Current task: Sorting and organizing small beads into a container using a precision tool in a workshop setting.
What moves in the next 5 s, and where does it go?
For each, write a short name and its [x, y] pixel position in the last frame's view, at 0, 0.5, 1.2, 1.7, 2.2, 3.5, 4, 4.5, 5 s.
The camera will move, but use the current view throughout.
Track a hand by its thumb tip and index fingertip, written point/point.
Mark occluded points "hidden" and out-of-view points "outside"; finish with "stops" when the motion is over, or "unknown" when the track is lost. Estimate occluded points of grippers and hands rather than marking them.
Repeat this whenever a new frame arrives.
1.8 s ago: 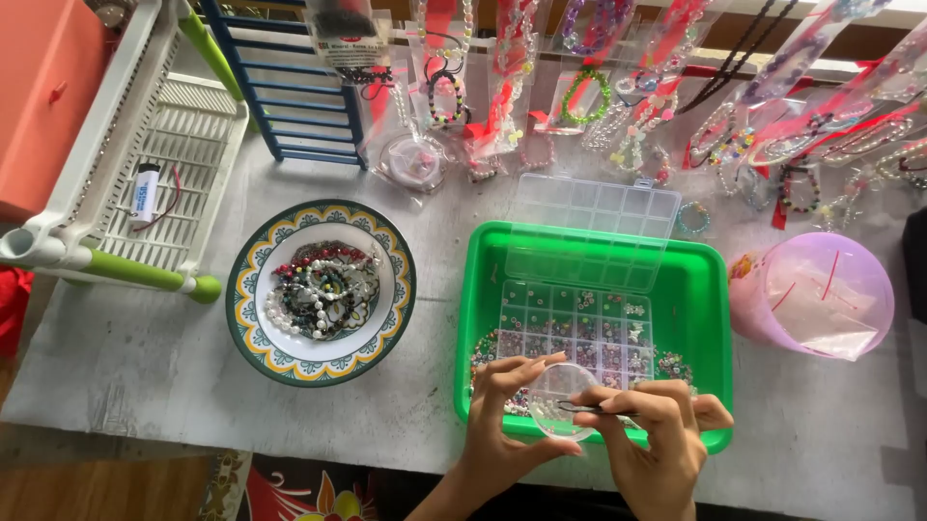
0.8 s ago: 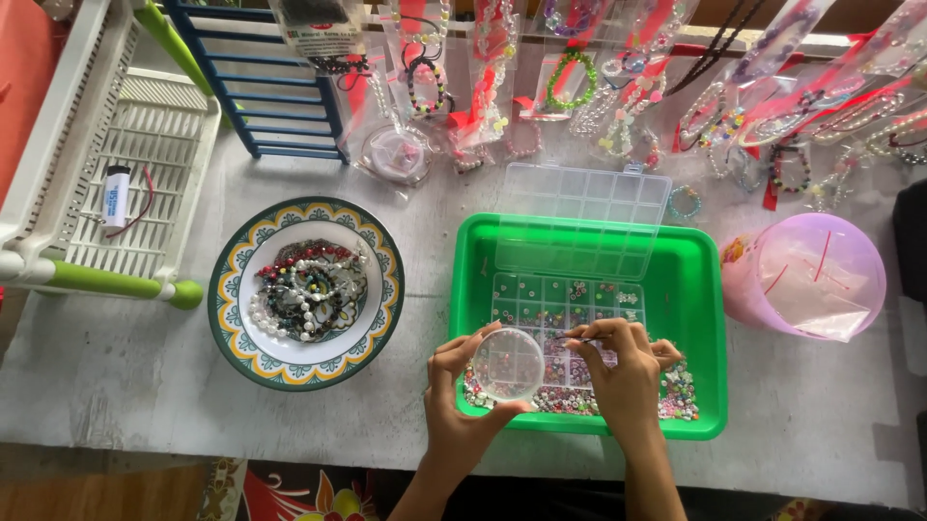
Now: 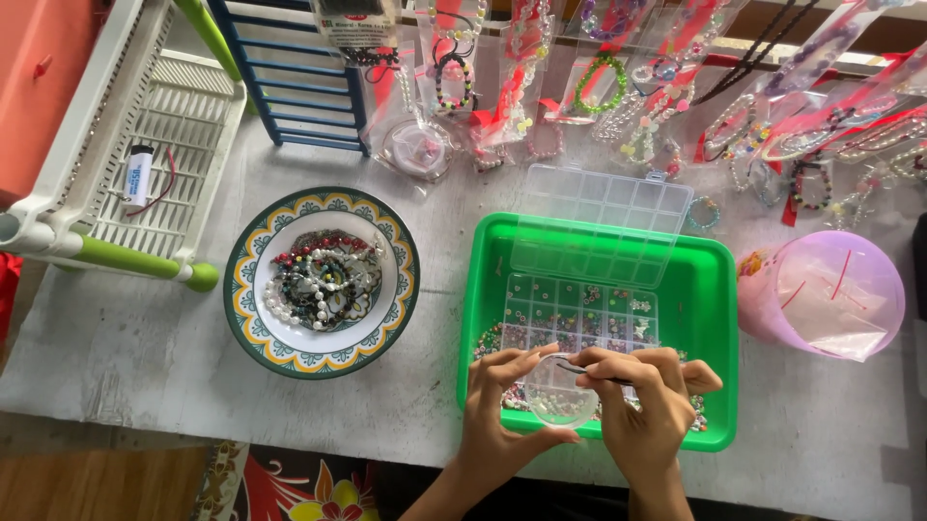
small round clear plastic container: [562, 391] [559, 387] [545, 381] [565, 396] [564, 395] [546, 385] [559, 391] [558, 390] [522, 369]
black tweezers: [591, 373] [605, 370] [644, 378] [598, 371] [602, 370] [658, 356] [608, 375] [602, 368] [582, 342]
left hand: [581, 434]/[538, 365] [578, 433]/[536, 361] [565, 428]/[518, 354] [586, 441]/[541, 368] [585, 438]/[541, 365] [566, 432]/[518, 363] [582, 435]/[534, 365] [579, 435]/[533, 364] [543, 409]/[494, 344]
right hand: [597, 358]/[589, 371] [613, 355]/[605, 371] [655, 370]/[654, 382] [602, 357]/[594, 371] [608, 355]/[598, 371] [649, 361]/[667, 345] [596, 368]/[593, 375] [590, 367]/[592, 362] [572, 342]/[582, 340]

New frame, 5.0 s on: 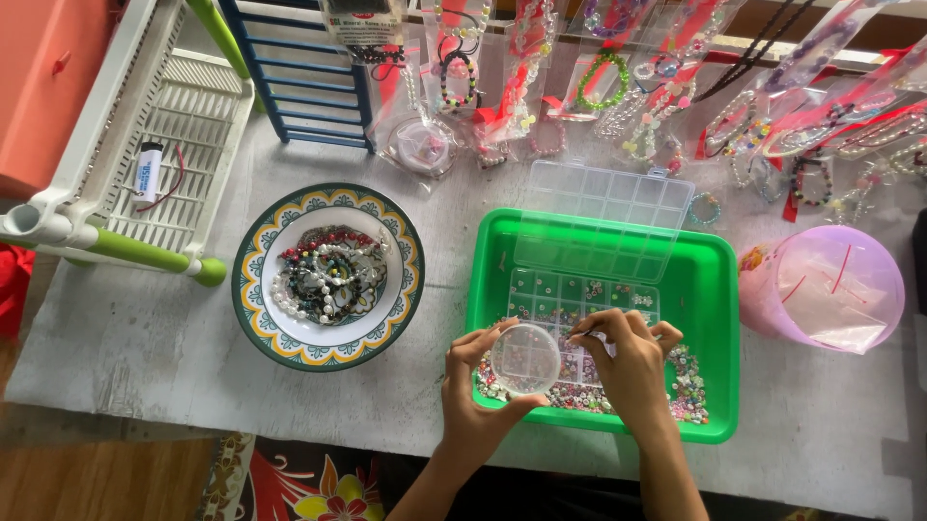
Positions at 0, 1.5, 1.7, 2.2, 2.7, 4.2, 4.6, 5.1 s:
small round clear plastic container: [524, 360] [535, 364] [549, 368] [555, 372] [532, 356] [525, 355] [546, 364] [545, 365]
black tweezers: [584, 336] [602, 325] [641, 359] [600, 359] [589, 333] [590, 329] [604, 372] [606, 365]
left hand: [545, 399]/[497, 336] [552, 401]/[508, 341] [570, 408]/[523, 345] [578, 410]/[533, 346] [553, 395]/[506, 333] [545, 394]/[499, 334] [566, 406]/[520, 344] [568, 405]/[522, 344]
right hand: [573, 336]/[583, 333] [596, 330]/[603, 324] [626, 361]/[643, 358] [590, 358]/[592, 361] [584, 336]/[590, 331] [586, 330]/[589, 329] [601, 360]/[600, 363] [598, 356]/[593, 360]

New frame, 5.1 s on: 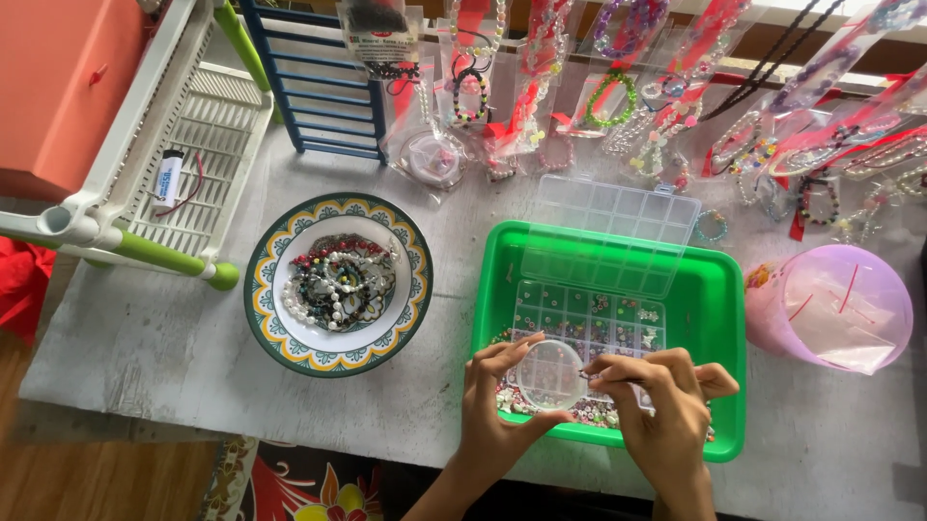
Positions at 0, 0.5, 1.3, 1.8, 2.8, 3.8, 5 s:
small round clear plastic container: [550, 376] [537, 371] [552, 384] [531, 372] [545, 380] [504, 366] [526, 369]
black tweezers: [611, 378] [628, 347] [562, 414] [604, 354] [659, 403] [653, 387] [645, 347]
left hand: [572, 417]/[527, 355] [556, 412]/[509, 349] [571, 440]/[531, 368] [550, 416]/[503, 350] [565, 424]/[521, 354] [520, 410]/[478, 341] [541, 410]/[503, 345]
right hand: [603, 368]/[598, 372] [618, 342]/[629, 346] [560, 404]/[560, 409] [599, 351]/[605, 352] [643, 384]/[660, 403] [645, 371]/[651, 386] [632, 344]/[640, 350]

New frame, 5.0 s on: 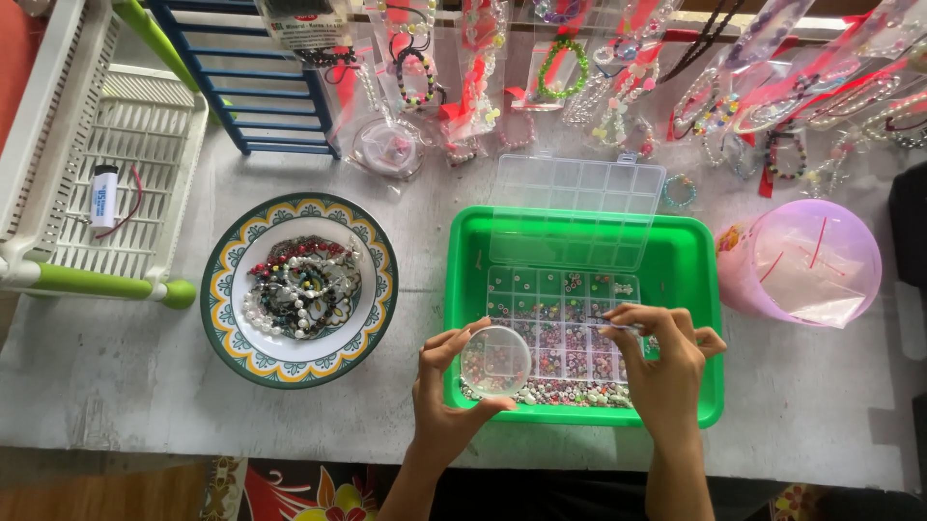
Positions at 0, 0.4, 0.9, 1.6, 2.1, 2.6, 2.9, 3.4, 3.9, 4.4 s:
small round clear plastic container: [495, 362] [484, 358] [485, 359] [538, 388] [516, 376] [525, 371] [536, 374] [557, 391] [555, 394] [549, 389]
black tweezers: [618, 326] [569, 302] [576, 325] [576, 405] [643, 373] [639, 362] [635, 358] [651, 391] [595, 377] [616, 376]
left hand: [514, 402]/[470, 340] [504, 399]/[457, 336] [503, 400]/[458, 338] [557, 438]/[512, 362] [534, 424]/[489, 353] [542, 417]/[499, 348] [552, 419]/[510, 349] [573, 441]/[533, 363] stops
right hand: [605, 324]/[614, 329] [559, 302]/[566, 302] [566, 325]/[570, 327] [568, 398]/[574, 404] [632, 360]/[642, 376] [632, 361]/[639, 366] [630, 362]/[636, 366] [653, 379]/[655, 397] [595, 363]/[586, 378] [614, 355]/[607, 377]

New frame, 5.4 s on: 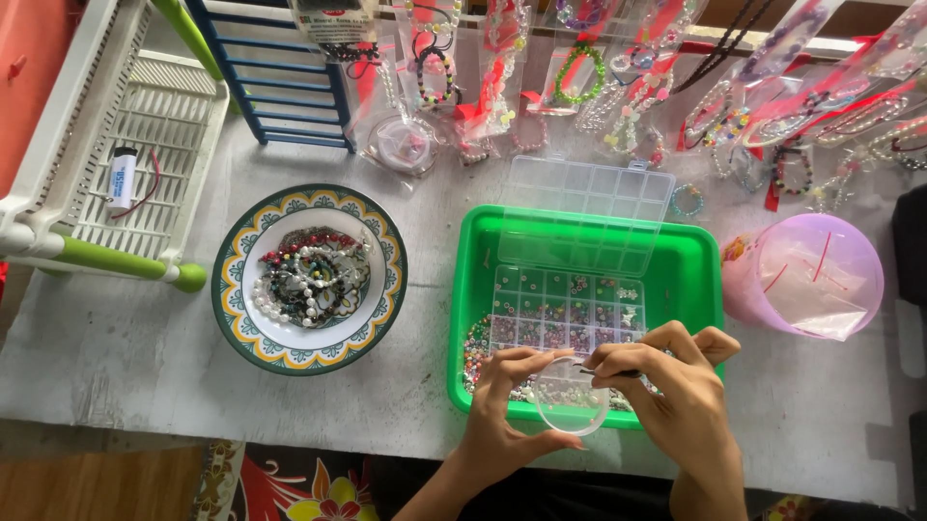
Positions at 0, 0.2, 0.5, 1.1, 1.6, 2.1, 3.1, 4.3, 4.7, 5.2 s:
small round clear plastic container: [571, 397] [569, 397] [567, 397] [565, 388] [570, 396] [558, 384] [589, 400] [562, 373] [560, 372] [575, 386]
black tweezers: [604, 372] [604, 370] [603, 369] [624, 357] [603, 369] [627, 362] [650, 409] [639, 359] [640, 363] [605, 419]
left hand: [581, 445]/[551, 360] [579, 443]/[549, 361] [578, 444]/[547, 361] [576, 435]/[544, 355] [580, 443]/[547, 363] [570, 431]/[536, 352] [604, 449]/[567, 367] [577, 417]/[539, 345] [576, 417]/[537, 345] [586, 433]/[554, 357]
right hand: [604, 363]/[596, 374] [613, 354]/[593, 372] [610, 354]/[596, 374] [623, 359]/[625, 359] [613, 356]/[594, 375] [621, 363]/[622, 363] [652, 391]/[647, 408] [640, 361]/[651, 362] [637, 362]/[644, 367] [604, 408]/[601, 421]

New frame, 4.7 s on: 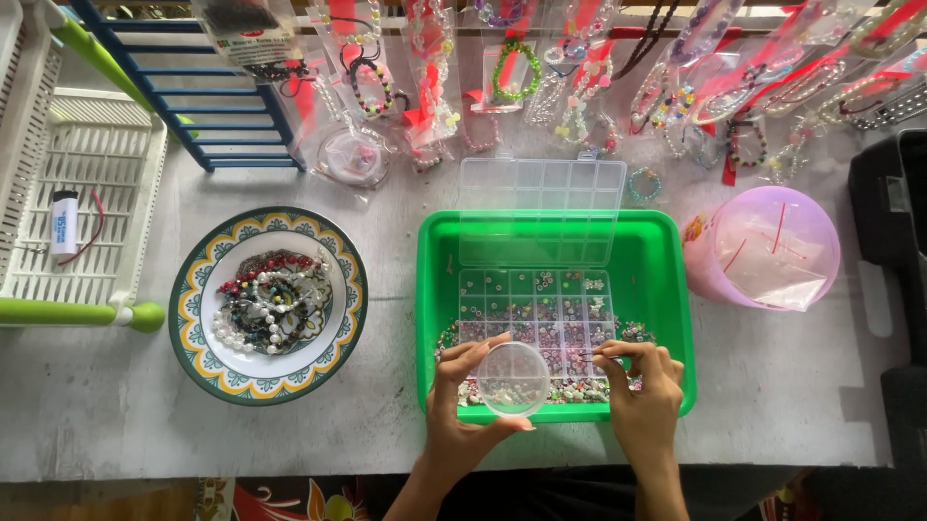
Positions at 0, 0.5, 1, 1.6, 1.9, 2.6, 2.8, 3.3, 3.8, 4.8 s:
small round clear plastic container: [513, 379] [524, 393] [514, 393] [522, 392] [513, 387] [443, 362] [450, 361] [452, 358] [466, 348] hidden
black tweezers: [603, 356] [554, 424] [620, 377] [616, 411] [564, 402] [522, 326] [520, 362] [517, 338] [647, 306] [711, 377]
left hand: [532, 422]/[488, 354] [539, 440]/[501, 366] [534, 440]/[488, 365] [543, 440]/[499, 368] [538, 430]/[489, 366] [468, 398]/[416, 343] [473, 397]/[421, 341] [477, 395]/[427, 339] [491, 385]/[443, 327] [636, 378]/[669, 328]
right hand: [599, 356]/[606, 360] [553, 414]/[551, 427] [606, 366]/[613, 383] [603, 398]/[619, 408] [562, 394]/[562, 400] [516, 330]/[522, 326] [509, 358]/[518, 365] [502, 332]/[502, 340] [633, 306]/[646, 304] [707, 373]/[698, 377]

